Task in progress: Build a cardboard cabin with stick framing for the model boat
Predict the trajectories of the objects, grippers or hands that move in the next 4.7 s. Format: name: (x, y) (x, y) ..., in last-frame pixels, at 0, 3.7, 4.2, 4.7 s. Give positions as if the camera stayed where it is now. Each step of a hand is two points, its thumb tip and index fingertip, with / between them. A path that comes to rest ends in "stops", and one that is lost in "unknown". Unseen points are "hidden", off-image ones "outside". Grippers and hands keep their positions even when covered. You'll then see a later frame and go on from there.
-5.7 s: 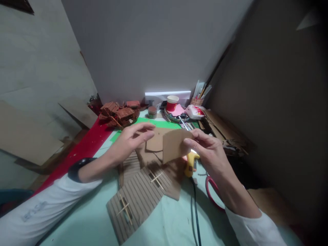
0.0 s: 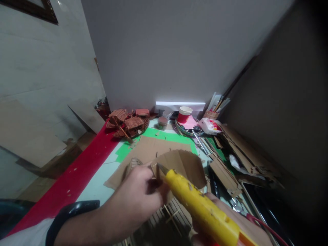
small rounded cardboard panel: (177, 168) (167, 173) (164, 169) (163, 159)
left hand: (177, 191)/(182, 179) (169, 183)/(162, 198) (173, 180)/(166, 199) (168, 164)/(169, 168)

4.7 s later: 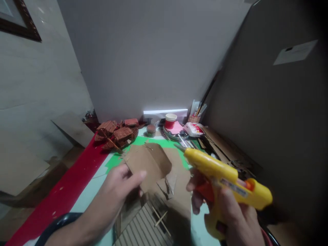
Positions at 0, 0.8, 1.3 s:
small rounded cardboard panel: (148, 165) (122, 171) (126, 171)
yellow hot glue gun: (225, 183) (225, 205) (224, 216)
left hand: (151, 168)/(153, 173) (127, 175)/(127, 166) (128, 175)/(130, 164)
right hand: (214, 180)/(194, 173) (217, 199)/(226, 238) (238, 228)/(244, 221)

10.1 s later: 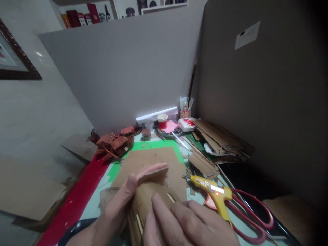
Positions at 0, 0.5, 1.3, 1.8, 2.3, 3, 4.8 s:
small rounded cardboard panel: (154, 177) (150, 174) (146, 171) (153, 166) hidden hidden (154, 156)
corrugated cardboard strip with stick-framed windows: (146, 204) (153, 213) (155, 210) (158, 187) (169, 172) (169, 171) (158, 171)
left hand: (133, 167)/(161, 168) (134, 169)/(155, 174) (130, 165)/(153, 161) (144, 160)/(155, 154) (139, 160)/(166, 159) (170, 191)/(165, 163) unknown
right hand: (170, 209)/(148, 211) (184, 203)/(169, 178) (179, 207)/(164, 178) (177, 182)/(171, 167) (189, 171)/(182, 161) (189, 170)/(181, 162) (176, 181)/(168, 161)

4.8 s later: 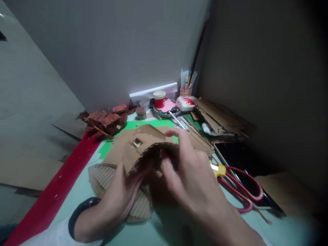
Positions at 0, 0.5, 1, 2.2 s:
small rounded cardboard panel: (146, 130) (150, 117) (151, 113) (140, 158)
corrugated cardboard strip with stick-framed windows: (150, 147) (157, 135) (163, 131) (113, 147)
right hand: (170, 158)/(162, 136) (174, 143)/(173, 129) (170, 137)/(176, 128) (168, 149)/(169, 127)

